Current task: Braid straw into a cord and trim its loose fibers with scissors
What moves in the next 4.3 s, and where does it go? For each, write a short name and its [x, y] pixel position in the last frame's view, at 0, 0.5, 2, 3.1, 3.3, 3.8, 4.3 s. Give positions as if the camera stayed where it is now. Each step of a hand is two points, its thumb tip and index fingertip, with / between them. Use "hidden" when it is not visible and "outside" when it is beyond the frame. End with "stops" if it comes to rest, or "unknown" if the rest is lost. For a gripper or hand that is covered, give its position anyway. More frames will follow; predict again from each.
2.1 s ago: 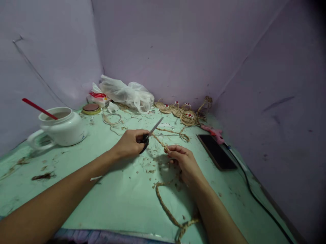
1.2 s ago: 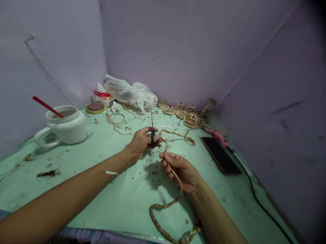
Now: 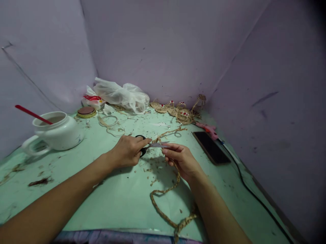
black-handled scissors: [150, 145] [148, 135] [148, 144] [148, 141] [149, 141] [147, 142] [146, 138]
braided straw cord: [174, 165] [171, 161] [173, 158] [172, 162] [172, 162] [173, 162] [172, 158]
left hand: [138, 150]/[151, 142] [142, 147]/[149, 140] [138, 149]/[149, 142] [138, 147]/[149, 139] [140, 149]/[150, 138] [137, 147]/[149, 138] [138, 146]/[147, 137]
right hand: [162, 151]/[161, 146] [163, 152]/[165, 146] [165, 146]/[162, 140] [164, 148]/[163, 137] [164, 148]/[163, 137] [164, 149]/[162, 138] [167, 144]/[165, 142]

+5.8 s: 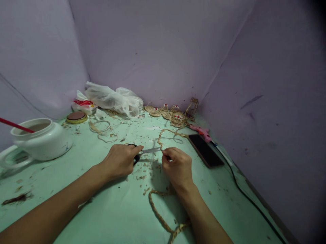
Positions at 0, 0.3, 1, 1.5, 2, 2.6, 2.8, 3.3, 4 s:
braided straw cord: [163, 152] [162, 151] [160, 151] [159, 151] [157, 151] [160, 151] [160, 151] [166, 166] [168, 172]
left hand: [130, 159]/[142, 151] [130, 159]/[143, 152] [133, 162]/[145, 152] [130, 160]/[141, 156] [128, 157]/[137, 157] [128, 156]/[138, 159] [128, 157]/[136, 160] [131, 157]/[140, 158] [130, 156]/[149, 151]
right hand: [166, 155]/[160, 157] [165, 155]/[160, 157] [165, 155]/[160, 155] [163, 154]/[158, 158] [161, 155]/[156, 160] [164, 155]/[158, 156] [162, 155]/[159, 157] [161, 153]/[158, 155] [158, 162]/[156, 163]

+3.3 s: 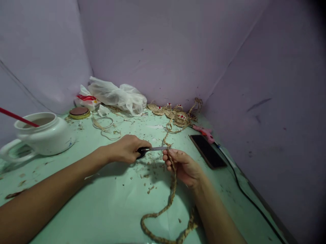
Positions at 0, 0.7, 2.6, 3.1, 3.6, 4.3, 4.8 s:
black-handled scissors: [150, 149] [152, 152] [154, 147] [151, 151] [155, 153] [154, 155] [150, 147]
braided straw cord: [173, 165] [175, 170] [166, 164] [172, 161] [179, 162] [183, 160] [175, 164]
left hand: [137, 154]/[145, 155] [135, 153]/[154, 149] [164, 158]/[158, 148] [146, 160]/[153, 155] [148, 164]/[158, 156] [147, 163]/[154, 166] [141, 156]/[151, 147]
right hand: [167, 151]/[164, 152] [164, 160]/[162, 161] [163, 152]/[162, 153] [169, 148]/[168, 146] [172, 152]/[166, 138] [177, 154]/[164, 140] [165, 153]/[163, 150]

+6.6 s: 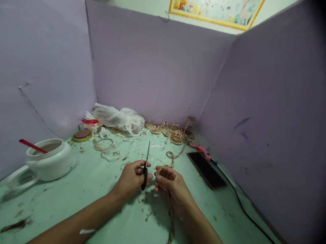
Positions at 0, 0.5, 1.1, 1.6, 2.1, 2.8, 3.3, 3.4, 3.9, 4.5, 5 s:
black-handled scissors: [146, 165] [147, 164] [151, 167] [160, 161] [137, 137] [141, 145] [144, 146] [146, 147] [147, 165] [150, 169] [144, 157]
braided straw cord: [163, 176] [159, 186] [154, 195] [154, 196] [145, 174] [152, 167] [154, 166] [155, 165] [167, 167] [168, 174] [170, 173]
left hand: [154, 176]/[151, 167] [152, 177]/[151, 164] [158, 171]/[155, 164] [158, 172]/[162, 161] [143, 143]/[140, 136] [145, 152]/[143, 145] [150, 154]/[146, 147] [151, 154]/[147, 148] [142, 175]/[147, 164] [143, 176]/[149, 162] [144, 168]/[145, 158]
right hand: [156, 177]/[157, 171] [159, 170]/[159, 174] [150, 183]/[147, 185] [147, 183]/[149, 192] [145, 176]/[144, 193] [150, 165]/[148, 166] [155, 164]/[155, 166] [155, 163]/[155, 166] [163, 160]/[163, 159] [162, 163]/[162, 160] [164, 164]/[163, 158]

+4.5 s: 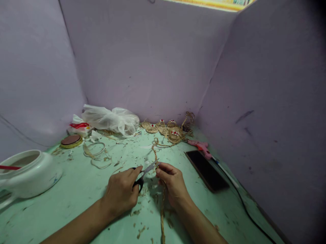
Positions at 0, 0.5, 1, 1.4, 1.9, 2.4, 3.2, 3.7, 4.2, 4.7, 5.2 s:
black-handled scissors: [143, 174] [136, 161] [144, 174] [142, 174] [141, 169] [143, 166] [142, 174] [142, 172] [139, 168] stops
braided straw cord: [162, 180] [164, 179] [163, 184] [162, 187] [162, 187] [151, 194] [157, 188] [160, 186] [161, 184] stops
left hand: [135, 182]/[143, 167] [135, 174]/[137, 163] [137, 187]/[143, 169] [134, 183]/[143, 167] [135, 181]/[141, 168] [151, 180]/[145, 167] [134, 187]/[140, 168] [134, 183]/[142, 167] [132, 180]/[139, 167] [131, 177]/[139, 165] [131, 177]/[137, 165]
right hand: [155, 169]/[156, 164] [157, 169]/[157, 161] [156, 172]/[155, 163] [154, 172]/[154, 165] [156, 173]/[157, 167] [144, 186]/[144, 173] [153, 170]/[155, 165] [155, 169]/[157, 163] [156, 168]/[158, 162] [156, 168]/[158, 162] [159, 163]/[155, 161]

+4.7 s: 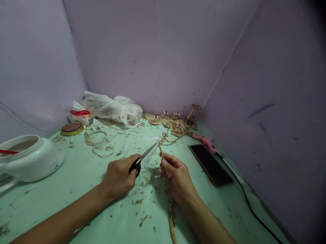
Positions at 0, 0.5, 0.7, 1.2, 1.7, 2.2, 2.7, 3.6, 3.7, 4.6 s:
black-handled scissors: [141, 159] [141, 157] [142, 159] [144, 162] [144, 162] [143, 158] [145, 160] [148, 159] [147, 159] [141, 155]
left hand: [133, 168]/[141, 157] [134, 168]/[140, 157] [134, 169]/[141, 157] [136, 172]/[143, 158] [134, 171]/[144, 157] [136, 170]/[142, 153] [134, 169]/[144, 153] [137, 169]/[146, 152] [136, 169]/[146, 152] [136, 166]/[142, 152]
right hand: [161, 161]/[163, 155] [164, 156]/[159, 154] [162, 158]/[158, 154] [161, 162]/[160, 153] [160, 164]/[158, 150] [163, 165]/[160, 150] [158, 167]/[155, 160] [160, 168]/[157, 157] [159, 168]/[157, 157] [159, 165]/[156, 155]

